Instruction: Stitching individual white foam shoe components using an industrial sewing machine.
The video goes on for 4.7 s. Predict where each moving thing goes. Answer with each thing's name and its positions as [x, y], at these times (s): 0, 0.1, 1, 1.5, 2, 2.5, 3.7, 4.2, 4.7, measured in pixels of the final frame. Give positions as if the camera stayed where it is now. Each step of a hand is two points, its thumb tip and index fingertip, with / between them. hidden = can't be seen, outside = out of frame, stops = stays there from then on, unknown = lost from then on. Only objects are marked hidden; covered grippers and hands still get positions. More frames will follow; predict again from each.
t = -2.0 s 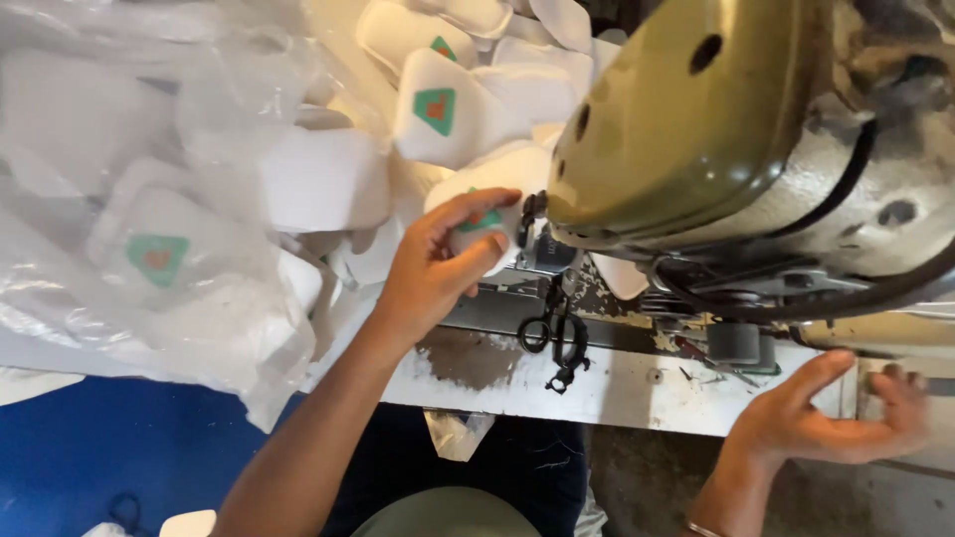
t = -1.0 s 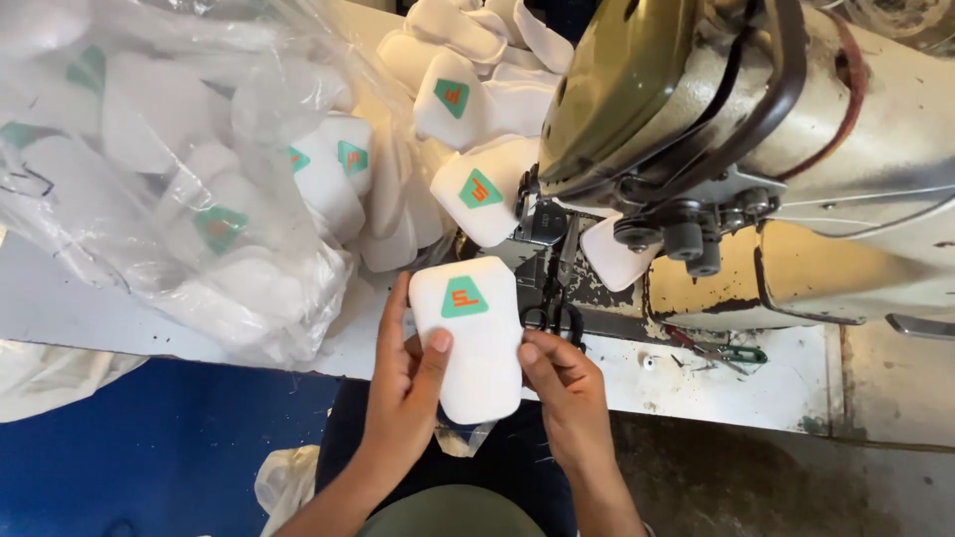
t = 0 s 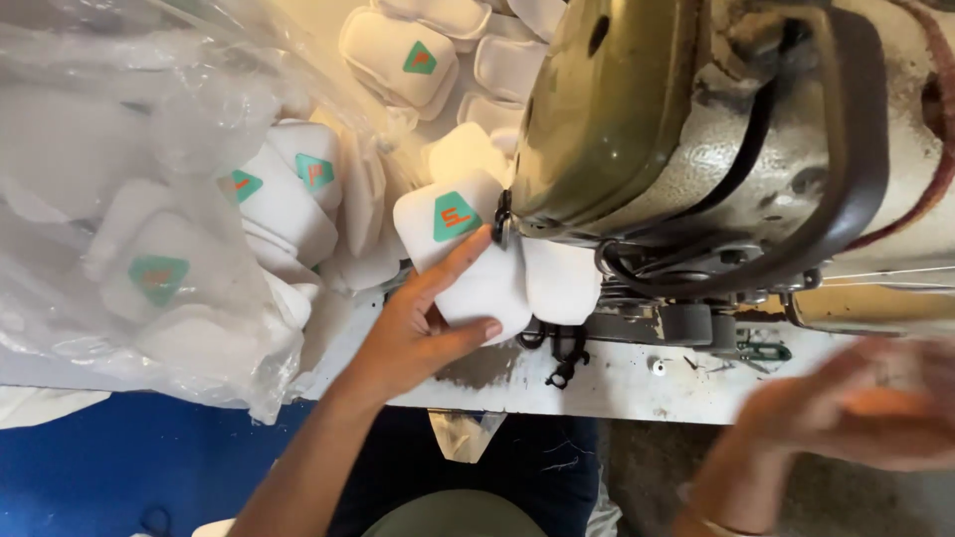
white foam shoe tongue with green logo: [464, 257] [466, 257] [461, 216] [415, 214] [415, 262] [448, 268] [468, 217] stops
white foam shoe tongue with green logo: hidden hidden hidden hidden hidden hidden hidden [378, 293] [463, 430]
bunch of stitched white foam tongues: [455, 60] [455, 60] [455, 60] [455, 60] [455, 60] [455, 60] [467, 39] outside outside
left hand: [495, 334]/[487, 235] [490, 332]/[489, 233] [457, 286]/[494, 196] [470, 276]/[451, 196] [414, 293]/[393, 254] [485, 331]/[474, 283] [418, 373]/[412, 338] [388, 345]/[365, 311] [436, 457]/[416, 400]

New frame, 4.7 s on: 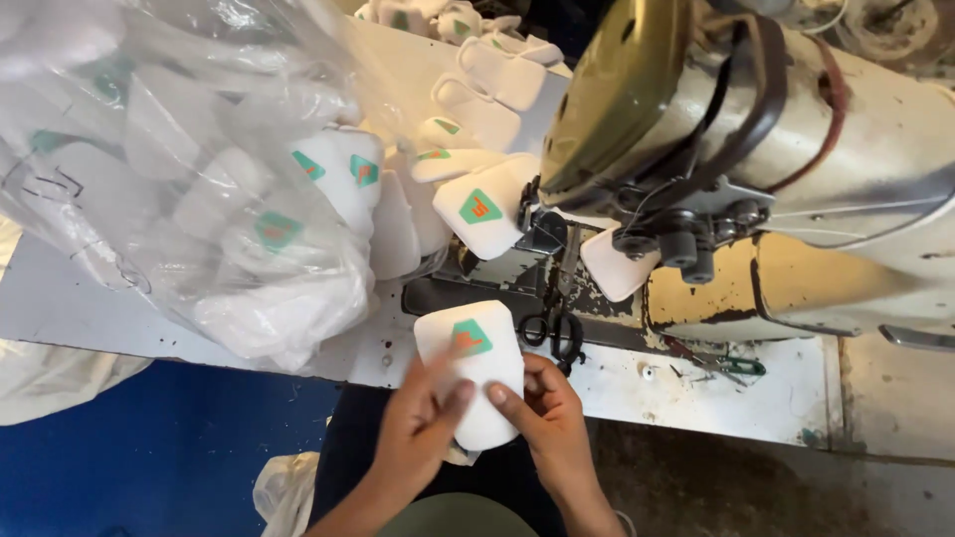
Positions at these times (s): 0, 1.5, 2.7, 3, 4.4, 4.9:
white foam shoe tongue with green logo: [473, 373] [489, 234] [466, 181] [460, 203] [490, 213] [490, 213]
white foam shoe tongue with green logo: hidden hidden hidden hidden [304, 253] [329, 251]
left hand: [452, 385]/[436, 340] [501, 300]/[501, 224] [495, 251]/[487, 170] [439, 231]/[427, 196] [455, 332]/[431, 285] [353, 337]/[375, 283]
right hand: [497, 394]/[498, 365] [831, 325]/[887, 330] [525, 248]/[544, 275] [519, 256]/[545, 279] unknown

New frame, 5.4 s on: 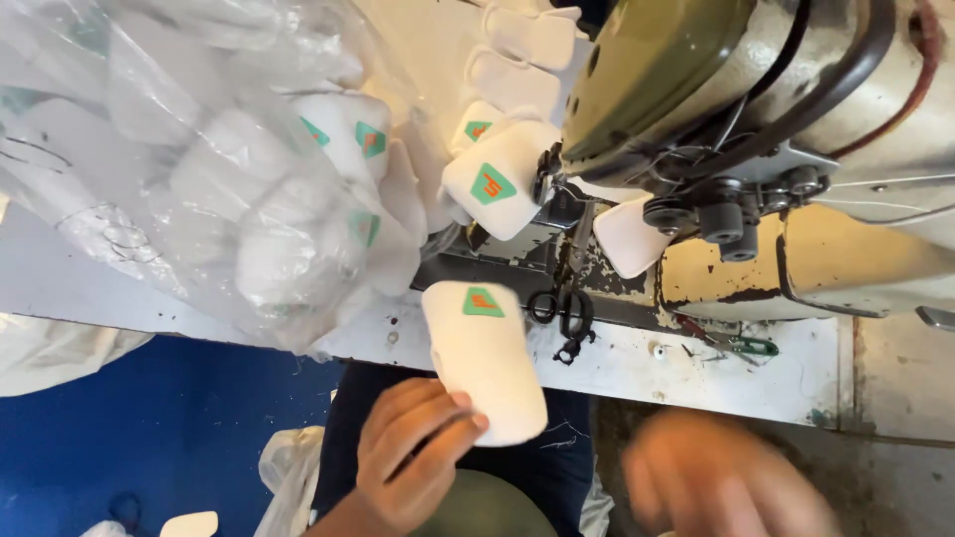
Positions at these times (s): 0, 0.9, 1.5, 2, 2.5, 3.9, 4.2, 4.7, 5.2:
white foam shoe tongue with green logo: [485, 361] [489, 292] [474, 215] [482, 208] [475, 163] [474, 184] [482, 187] stops
white foam shoe tongue with green logo: [380, 246] [380, 246] [380, 246] [380, 246] [380, 246] [380, 246] [344, 212] [428, 344] [471, 359]
left hand: [472, 421]/[475, 405] [535, 356]/[525, 289] [499, 275]/[497, 200] [491, 255]/[503, 187] [494, 212]/[512, 154] [496, 213]/[491, 177] [440, 235]/[410, 183] [411, 339]/[388, 282] [478, 389]/[499, 361]

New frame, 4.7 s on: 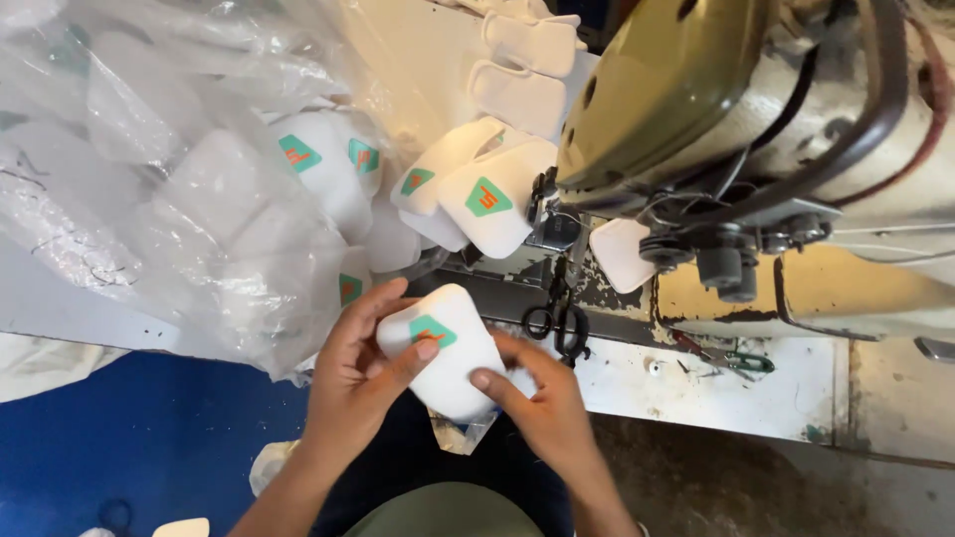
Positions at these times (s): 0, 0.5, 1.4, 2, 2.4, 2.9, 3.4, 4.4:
white foam shoe tongue with green logo: [443, 351] [486, 367] [500, 228] [505, 227] [502, 191] [468, 210] [484, 251] [493, 197]
left hand: [427, 345]/[405, 287] [492, 397]/[514, 369] [519, 285]/[513, 199] [509, 277]/[524, 198] [502, 234]/[532, 173] [449, 230]/[425, 194] [501, 319]/[493, 282] [363, 312]/[381, 244]
right hand: [483, 380]/[500, 333] [531, 382]/[524, 364] unknown

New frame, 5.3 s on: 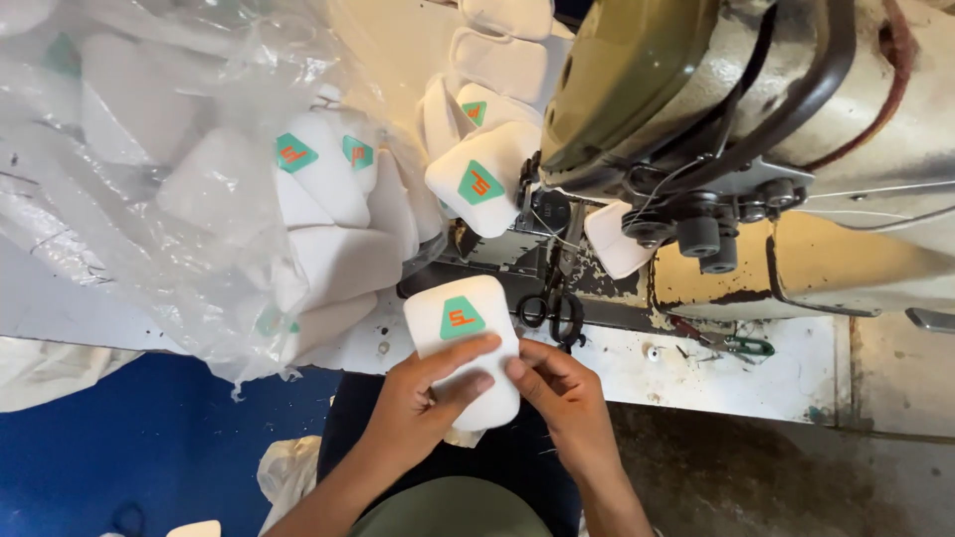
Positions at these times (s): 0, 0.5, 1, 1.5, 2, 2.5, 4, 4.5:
white foam shoe tongue with green logo: [464, 352] [484, 263] [487, 204] [490, 203] [470, 158] [444, 189] [470, 204] [485, 182]
left hand: [489, 385]/[496, 346] [537, 317]/[509, 243] [514, 274]/[504, 189] [501, 262]/[511, 180] [483, 212]/[499, 145] [426, 213]/[396, 172] [497, 266]/[479, 219] [467, 234]/[457, 191]
right hand: [513, 369]/[505, 348] [532, 267]/[542, 254] unknown

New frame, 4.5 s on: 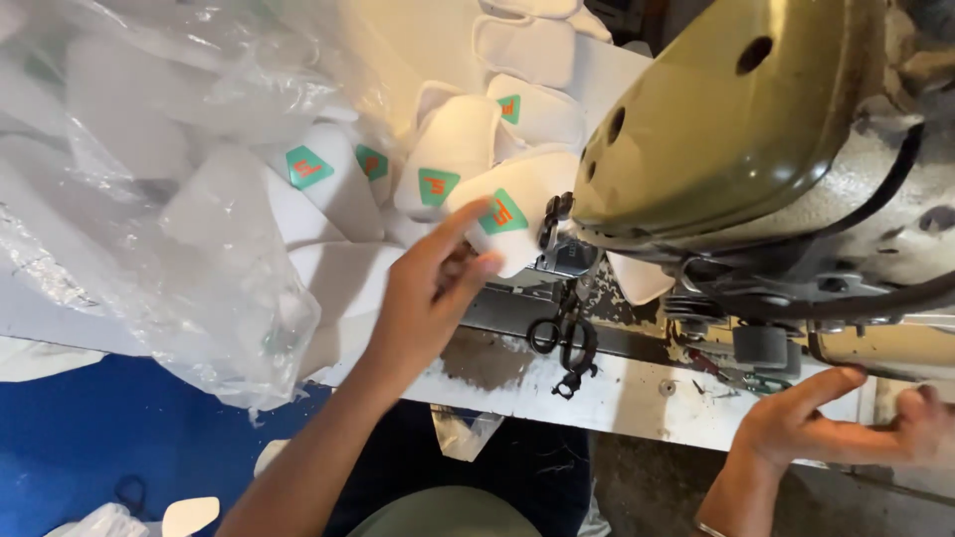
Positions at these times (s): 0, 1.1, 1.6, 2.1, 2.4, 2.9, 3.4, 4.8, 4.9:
white foam shoe tongue with green logo: [515, 206] [514, 143] stops
white foam shoe tongue with green logo: hidden [482, 387] [498, 325] [499, 246] [497, 253] [504, 216] [455, 221] [494, 219] [501, 216]
left hand: [490, 261]/[480, 211] [495, 429]/[512, 404] [556, 396]/[536, 313] [531, 316]/[524, 221] [524, 322]/[524, 227] [511, 274]/[535, 187] [519, 285]/[491, 210] [518, 251]/[519, 204] [522, 248]/[531, 204]
right hand: [863, 374]/[913, 395] [529, 408]/[519, 385] [547, 320]/[552, 307] [894, 348]/[943, 370] [877, 349]/[928, 365] [547, 269]/[576, 298] [553, 272]/[578, 298] [890, 382]/outside [867, 382]/[919, 408]

